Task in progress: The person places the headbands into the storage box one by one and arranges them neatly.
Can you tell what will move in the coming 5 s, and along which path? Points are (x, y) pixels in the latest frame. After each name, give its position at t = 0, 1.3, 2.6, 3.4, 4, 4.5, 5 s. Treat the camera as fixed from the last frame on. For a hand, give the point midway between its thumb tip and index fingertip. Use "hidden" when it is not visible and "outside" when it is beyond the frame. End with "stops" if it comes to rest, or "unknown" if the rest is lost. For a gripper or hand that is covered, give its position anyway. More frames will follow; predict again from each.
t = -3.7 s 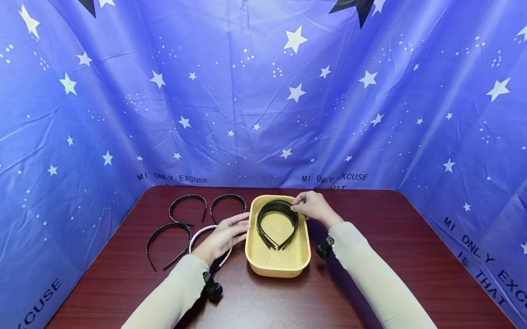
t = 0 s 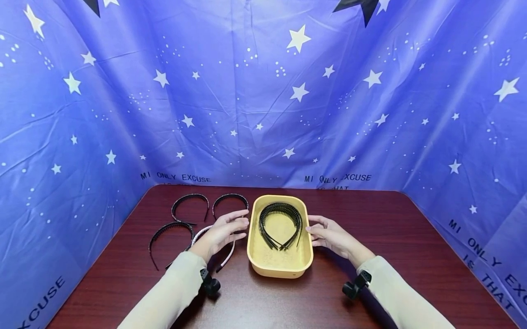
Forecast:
pale pink headband: (212, 246) (212, 246) (211, 243) (212, 236) (218, 227) (231, 222) (249, 220)
left hand: (250, 218) (210, 222) (205, 227) (206, 218) (210, 210) (223, 206) (241, 203)

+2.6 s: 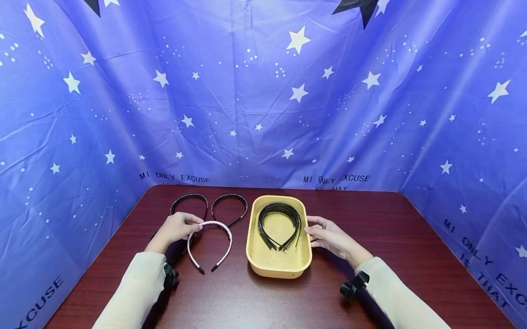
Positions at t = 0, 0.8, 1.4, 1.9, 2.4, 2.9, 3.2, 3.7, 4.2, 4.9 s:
pale pink headband: (210, 243) (212, 235) (217, 227) (231, 222) (249, 220) (265, 223) (272, 229) (277, 236) (278, 241) (279, 242)
left hand: (204, 227) (205, 218) (210, 210) (223, 206) (240, 203) (257, 206) (263, 211) (270, 219) (275, 224) (273, 226)

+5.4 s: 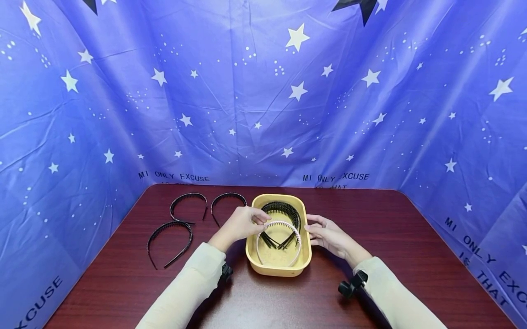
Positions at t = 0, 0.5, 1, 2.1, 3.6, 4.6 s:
left hand: (271, 225) (271, 223) (260, 216) (205, 211) (164, 227) (159, 233)

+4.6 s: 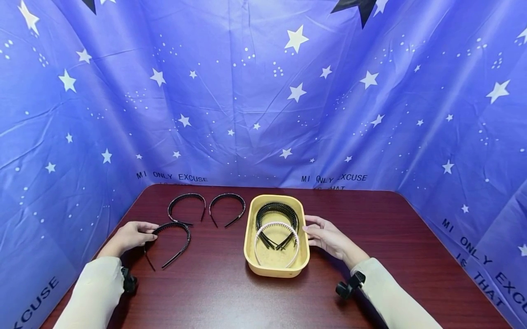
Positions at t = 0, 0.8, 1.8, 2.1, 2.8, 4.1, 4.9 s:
thin dark toothed headband: (168, 243) (168, 241) (180, 232) (187, 227) (208, 219) (250, 220) (270, 231)
left hand: (157, 234) (157, 231) (169, 222) (174, 217) (195, 210) (237, 205) (257, 215)

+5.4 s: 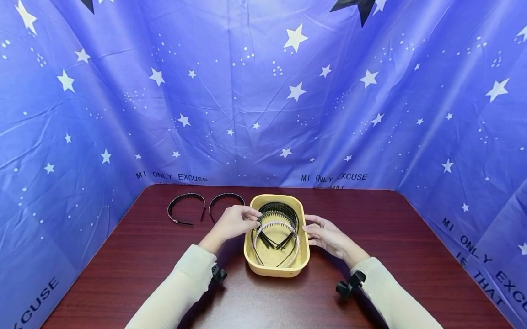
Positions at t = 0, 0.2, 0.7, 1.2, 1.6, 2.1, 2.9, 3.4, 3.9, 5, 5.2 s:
left hand: (263, 222) (265, 223) (267, 224) (268, 225) (267, 226) (267, 225) (258, 214) (250, 202) (235, 194) (222, 192) (221, 193)

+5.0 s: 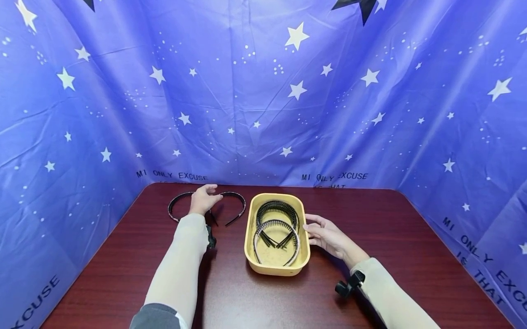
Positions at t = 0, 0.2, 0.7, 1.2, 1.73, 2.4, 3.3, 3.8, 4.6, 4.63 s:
black headband with light specks: (227, 207) (227, 207) (227, 207) (228, 207) (228, 206) (228, 203) (231, 195) (237, 192) (255, 196) (255, 196)
left hand: (222, 191) (221, 192) (220, 195) (218, 199) (218, 196) (221, 190) (222, 181) (228, 178) (244, 182) (245, 182)

